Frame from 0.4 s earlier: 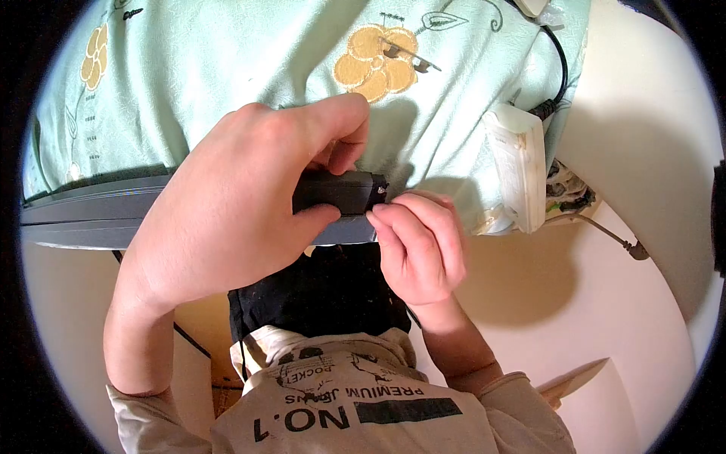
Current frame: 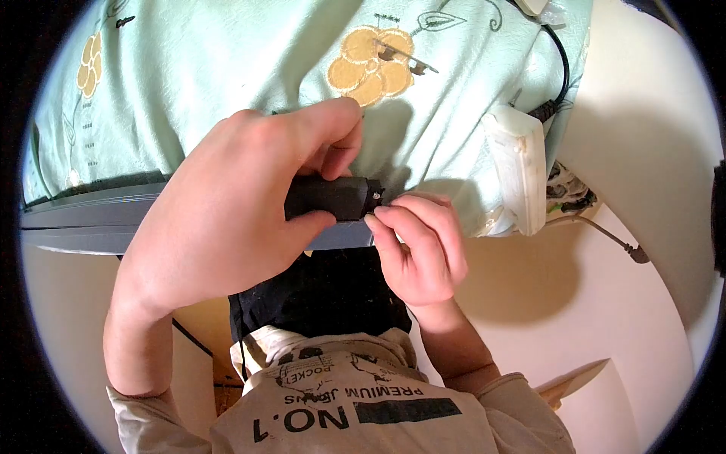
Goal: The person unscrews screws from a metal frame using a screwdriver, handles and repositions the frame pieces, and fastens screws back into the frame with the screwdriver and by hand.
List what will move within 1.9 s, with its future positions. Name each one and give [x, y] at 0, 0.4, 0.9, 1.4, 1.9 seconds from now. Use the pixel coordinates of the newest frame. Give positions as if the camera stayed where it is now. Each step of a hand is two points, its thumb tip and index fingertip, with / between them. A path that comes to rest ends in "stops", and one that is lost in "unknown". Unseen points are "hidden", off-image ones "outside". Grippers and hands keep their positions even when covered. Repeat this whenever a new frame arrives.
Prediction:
long dark gray metal frame: [312, 197] [313, 195] [311, 193] [307, 202] [288, 272]
small silver screw: [370, 212] [367, 211] [370, 211] [436, 241] [452, 295]
left hand: [311, 213]/[310, 168] [317, 214]/[312, 165] [315, 210]/[311, 163] [323, 247]/[332, 141] [318, 321]/[304, 186]
right hand: [370, 213]/[386, 208] [369, 214]/[385, 205] [368, 214]/[385, 204] [420, 243]/[445, 227] [420, 297]/[464, 272]

